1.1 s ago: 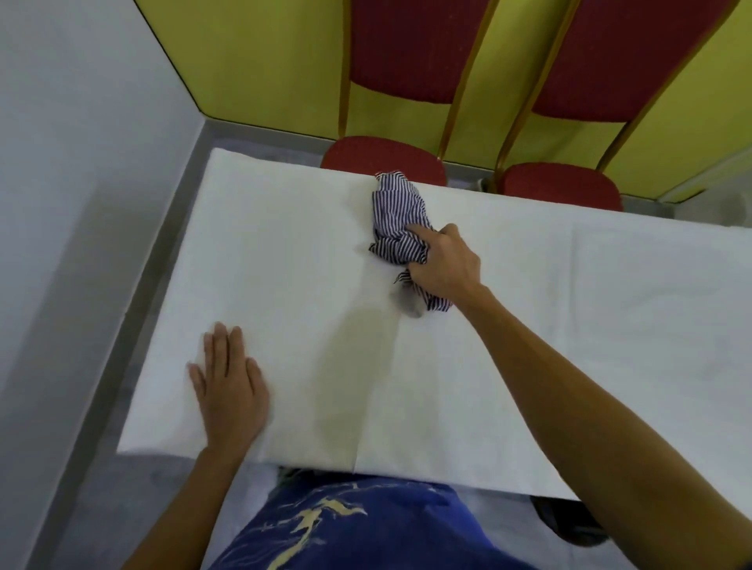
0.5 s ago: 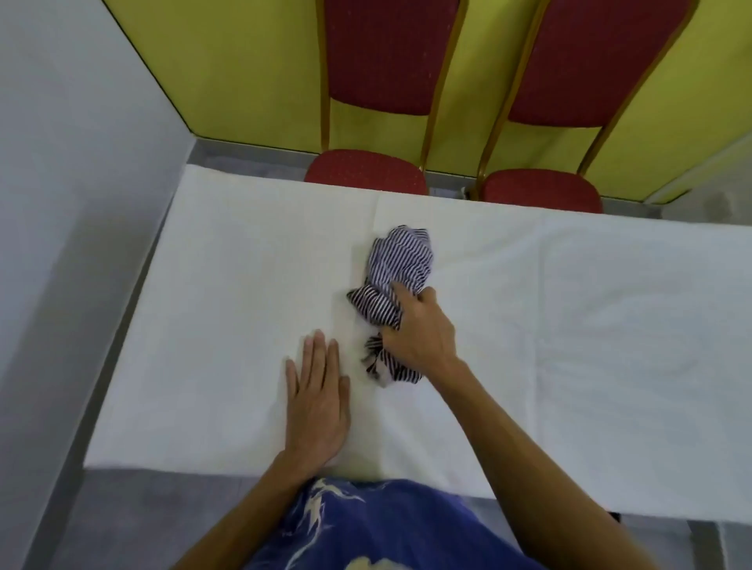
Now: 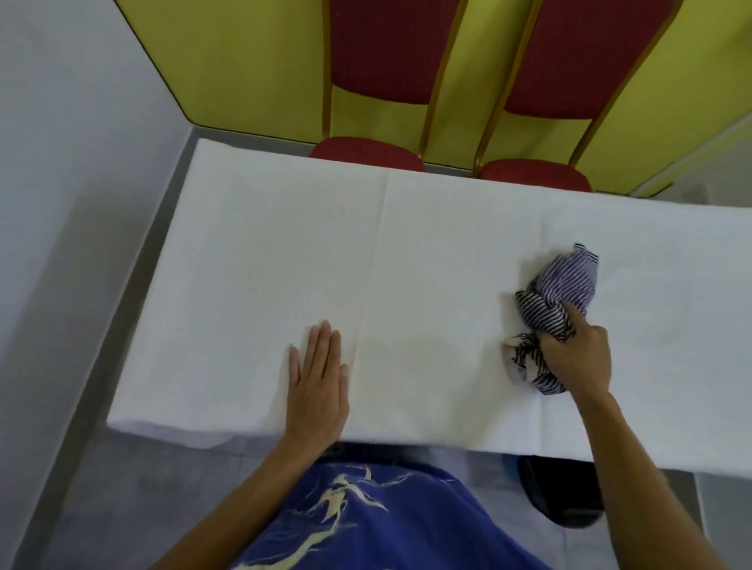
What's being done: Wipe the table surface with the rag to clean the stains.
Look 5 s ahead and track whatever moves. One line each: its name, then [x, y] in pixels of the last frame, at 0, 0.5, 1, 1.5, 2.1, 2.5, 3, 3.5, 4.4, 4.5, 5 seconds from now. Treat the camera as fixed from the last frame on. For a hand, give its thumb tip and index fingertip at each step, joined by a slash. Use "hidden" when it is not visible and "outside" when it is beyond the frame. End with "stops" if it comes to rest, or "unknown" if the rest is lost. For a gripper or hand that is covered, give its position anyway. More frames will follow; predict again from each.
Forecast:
blue and white striped rag: [552, 315] [406, 403] [474, 391] [691, 376] [542, 374] [691, 316] [558, 310] [495, 246] [593, 307] [550, 333] [668, 331]
left hand: [340, 366]/[330, 333] [329, 380]/[324, 344] [392, 384]/[383, 344] [491, 366]/[462, 335] [491, 378]/[466, 342] [492, 364]/[468, 334] [466, 331]/[444, 305] [461, 330]/[442, 303] [460, 326]/[437, 301] [461, 328]/[440, 303] [458, 333]/[435, 308]
right hand: [539, 333]/[559, 303] [420, 450]/[415, 390] [459, 422]/[478, 372] [690, 395]/[706, 357] [557, 408]/[541, 356] [684, 332]/[700, 304] [572, 334]/[560, 293] [482, 266]/[490, 237] [576, 336]/[590, 301] [547, 370]/[552, 328] [663, 353]/[678, 321]

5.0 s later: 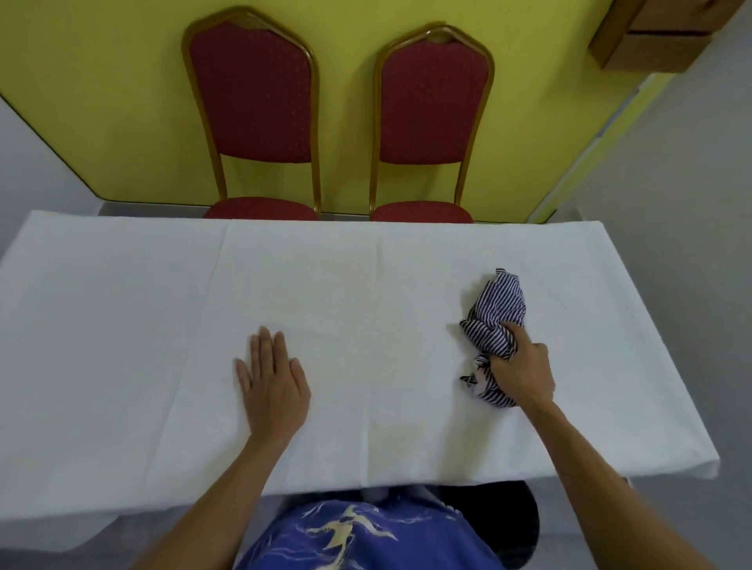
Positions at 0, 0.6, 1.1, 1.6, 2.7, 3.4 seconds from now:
blue and white striped rag: [495, 334] [429, 409] [609, 401] [573, 416] [557, 383] [389, 413]
left hand: [290, 361]/[274, 340] [378, 404]/[355, 369] [403, 417]/[371, 387] [412, 421]/[377, 393] [419, 421]/[383, 392] [386, 473]/[372, 420]
right hand: [492, 355]/[504, 323] [453, 453]/[437, 397] [593, 421]/[613, 388] [589, 449]/[578, 401] [573, 410]/[560, 364] [402, 446]/[394, 394]

